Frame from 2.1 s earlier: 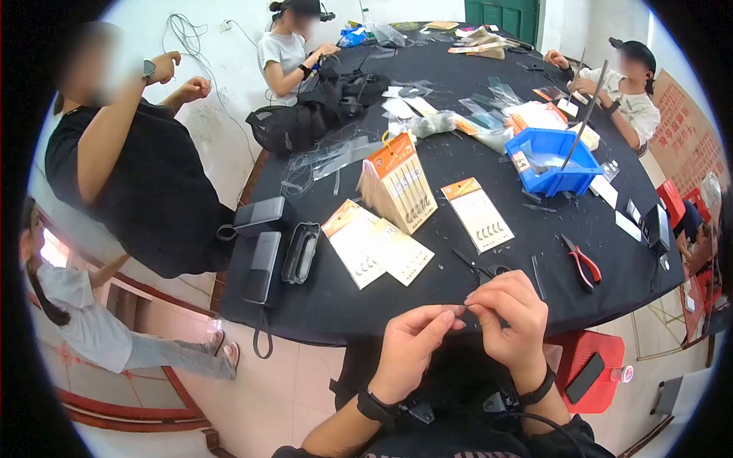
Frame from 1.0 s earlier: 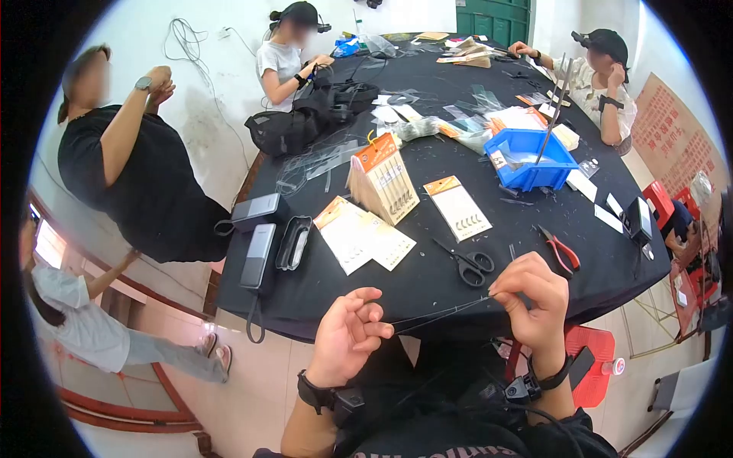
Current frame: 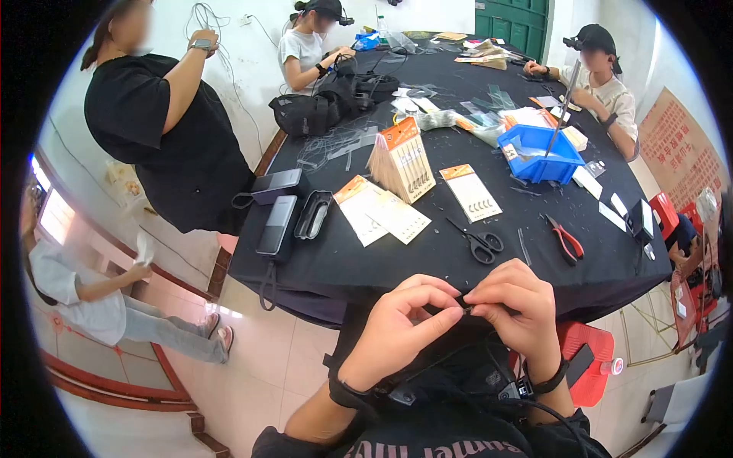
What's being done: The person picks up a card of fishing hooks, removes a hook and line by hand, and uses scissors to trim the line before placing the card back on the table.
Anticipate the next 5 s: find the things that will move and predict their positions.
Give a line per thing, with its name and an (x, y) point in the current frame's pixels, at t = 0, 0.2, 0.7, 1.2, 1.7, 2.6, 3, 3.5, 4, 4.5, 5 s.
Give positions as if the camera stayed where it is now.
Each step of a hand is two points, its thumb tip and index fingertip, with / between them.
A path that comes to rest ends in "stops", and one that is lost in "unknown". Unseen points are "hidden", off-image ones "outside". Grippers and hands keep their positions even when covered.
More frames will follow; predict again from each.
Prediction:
tan paper hook card: (401, 218) (401, 218) (394, 214) (400, 209) (397, 234) (413, 260) (420, 266) (423, 270) (425, 272) (439, 269) (444, 270)
fishing hook with thin line: (466, 310) (418, 294) (354, 272) (358, 264) (371, 265) (411, 264) (420, 252) (426, 257) (430, 259) (446, 254) (453, 253)
left hand: (454, 315)/(454, 311) (408, 299)/(410, 300) (344, 275)/(348, 275) (348, 267)/(353, 268) (361, 269)/(363, 266) (401, 265)/(404, 265) (410, 251)/(413, 256) (417, 257)/(420, 260) (418, 264)/(420, 266) (402, 270)/(403, 270) (394, 274)/(394, 259)
right hand: (470, 311)/(475, 296) (466, 279)/(469, 258) (401, 239)/(424, 215) (409, 246)/(429, 206) (417, 258)/(418, 207) (439, 246)/(435, 241) (443, 248)/(440, 257) (442, 251)/(435, 260) (447, 250)/(443, 260) (468, 243)/(464, 250) (475, 242)/(472, 250)

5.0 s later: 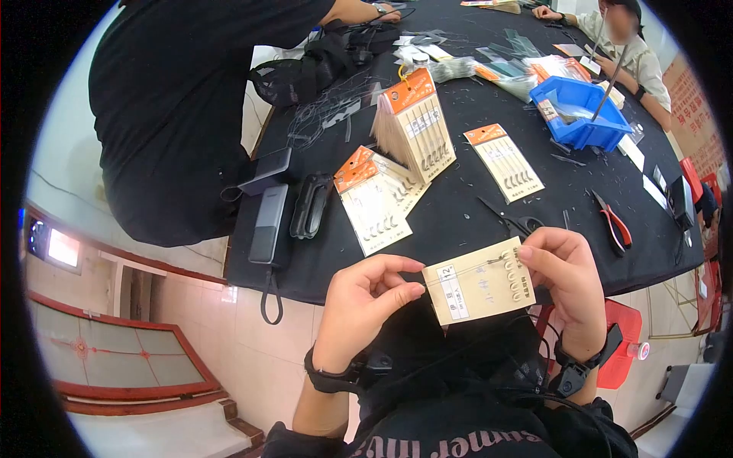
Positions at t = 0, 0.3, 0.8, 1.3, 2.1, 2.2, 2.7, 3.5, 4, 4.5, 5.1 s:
tan paper hook card: (480, 283) (482, 283) (485, 282) (467, 262) (458, 288) (458, 289) (463, 305) (479, 235) (442, 241) (449, 245) (482, 304)
fishing hook with thin line: (493, 261) (494, 261) (499, 254) (480, 236) hidden hidden hidden hidden (470, 258) (476, 262) (502, 322)
left hand: (416, 289)/(415, 266) (421, 290)/(422, 273) (422, 288)/(420, 287) (418, 273)/(420, 273) (413, 271)/(414, 270) (413, 272)/(414, 271) (420, 288)/(426, 285) (461, 294)/(469, 268) (425, 271)/(441, 264) (428, 274)/(444, 267) (451, 323)/(465, 315)
right hand: (523, 248)/(518, 257) (524, 248)/(520, 256) (527, 242)/(521, 248) (501, 230)/(505, 202) (433, 323)/(431, 254) (434, 326)/(431, 257) (440, 348)/(429, 271) (440, 243)/(492, 202) (493, 244)/(487, 241) (482, 260)/(490, 246) (513, 272)/(503, 256)

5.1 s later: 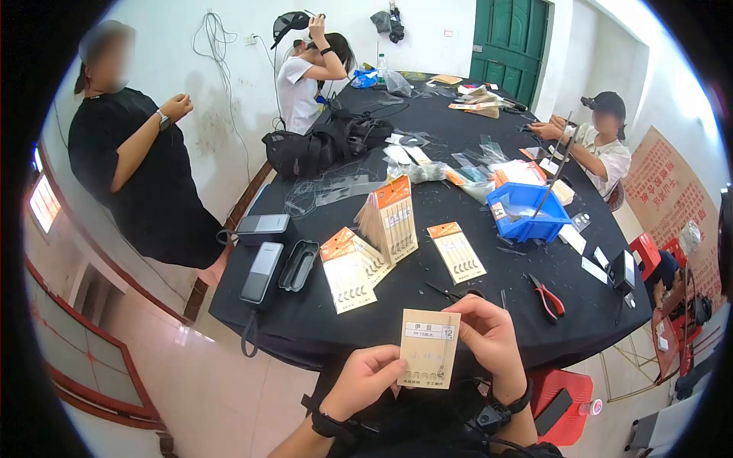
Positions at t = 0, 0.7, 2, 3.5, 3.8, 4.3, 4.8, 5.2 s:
tan paper hook card: (428, 348) (430, 418) (399, 454) (346, 309) (353, 310) (352, 313) (349, 301) (354, 303)
fishing hook with thin line: (443, 362) (451, 439) outside hidden hidden hidden hidden hidden
left hand: (404, 363)/(415, 360) (413, 432)/(428, 417) (411, 451)/(411, 440) (332, 282)/(333, 283) (333, 274)/(327, 266) (325, 282)/(322, 262) (331, 280)/(333, 269) (330, 280)/(332, 270)
right hand: (451, 324)/(444, 313) (454, 409)/(453, 404) (421, 433)/(416, 430) (450, 258)/(449, 255) (489, 145)/(485, 144) (475, 131)/(471, 129) (476, 145)/(485, 145) (476, 136)/(483, 139)

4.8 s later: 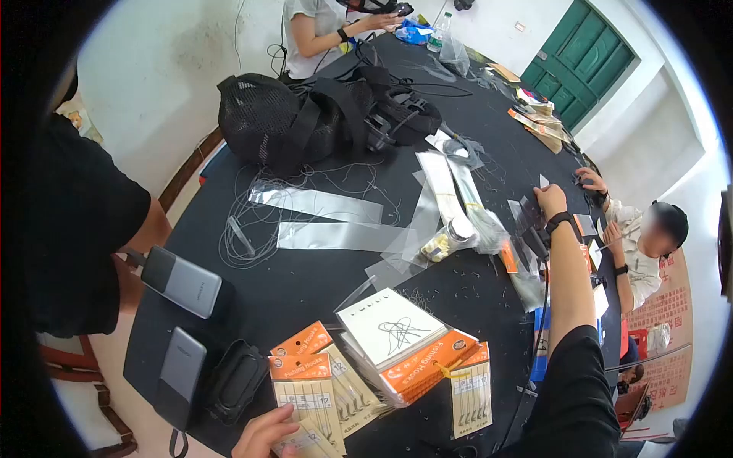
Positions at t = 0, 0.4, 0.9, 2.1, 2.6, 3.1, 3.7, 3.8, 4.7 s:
tan paper hook card: (309, 443) (316, 449) outside outside stops
fishing hook with thin line: hidden hidden (599, 150) outside outside outside outside outside outside
left hand: (289, 449)/(292, 424) (286, 450)/(290, 429) outside outside outside outside outside outside outside
right hand: (533, 189)/(543, 193) (539, 179)/(544, 186) (610, 137)/(603, 143) outside outside outside outside outside outside

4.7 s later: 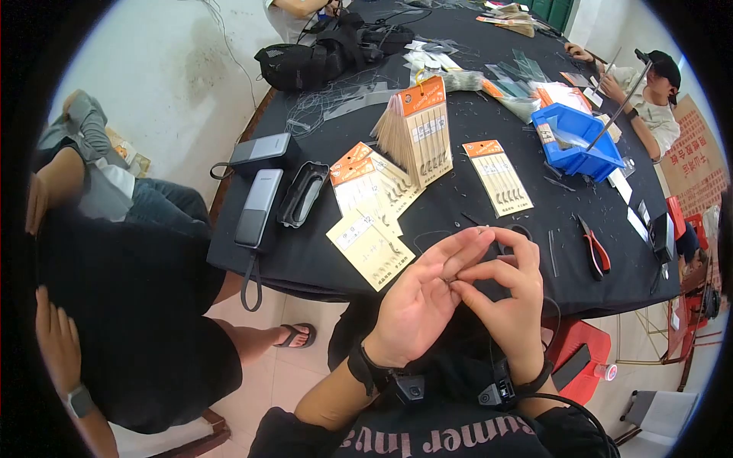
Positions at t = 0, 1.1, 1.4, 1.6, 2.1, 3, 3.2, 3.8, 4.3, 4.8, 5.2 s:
fishing hook with thin line: (450, 281) (457, 286) (453, 280) (453, 280) (456, 277) (457, 282) (461, 285) (464, 288) (467, 287) (474, 282) (482, 273)
left hand: (436, 262)/(470, 228) (448, 286)/(444, 284) (442, 278)/(443, 277) (442, 275)/(443, 276) (443, 275)/(445, 277) (450, 280)/(448, 282) (451, 283)/(449, 285) (453, 282)/(453, 295) (457, 285)/(455, 301) (425, 274)/(454, 266) (382, 269)/(411, 252)
right hand: (460, 287)/(467, 275) (468, 294)/(476, 286) (460, 292)/(469, 282) (463, 291)/(472, 280) (467, 288)/(471, 279) (466, 293)/(469, 286) (466, 305)/(472, 290) (460, 304)/(471, 282) (462, 299)/(477, 282) (481, 285)/(495, 277) (500, 275)/(514, 272)

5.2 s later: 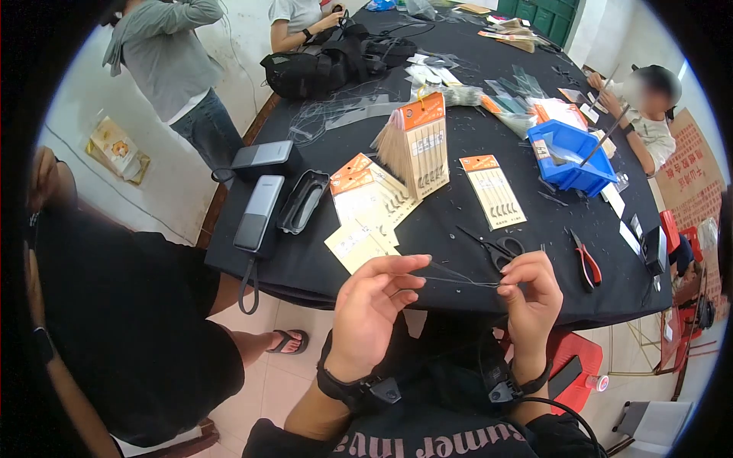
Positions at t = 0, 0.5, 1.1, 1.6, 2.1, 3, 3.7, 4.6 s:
fishing hook with thin line: (475, 283) (477, 300) (477, 314) (476, 314) (472, 314) (480, 314) (490, 321) (488, 322)
left hand: (379, 276)/(407, 261) (444, 312)/(454, 287) (464, 318)/(464, 311) (465, 320)/(461, 315) (459, 324)/(468, 294) (419, 336)/(424, 311) (474, 333)/(485, 310) (417, 336)/(434, 338)
right hand: (492, 284)/(505, 282) (481, 301)/(497, 294) (472, 318)/(486, 307) (470, 314)/(484, 302) (470, 315)/(485, 304) (499, 306)/(513, 300) (494, 319)/(508, 314) (515, 310)/(531, 304)

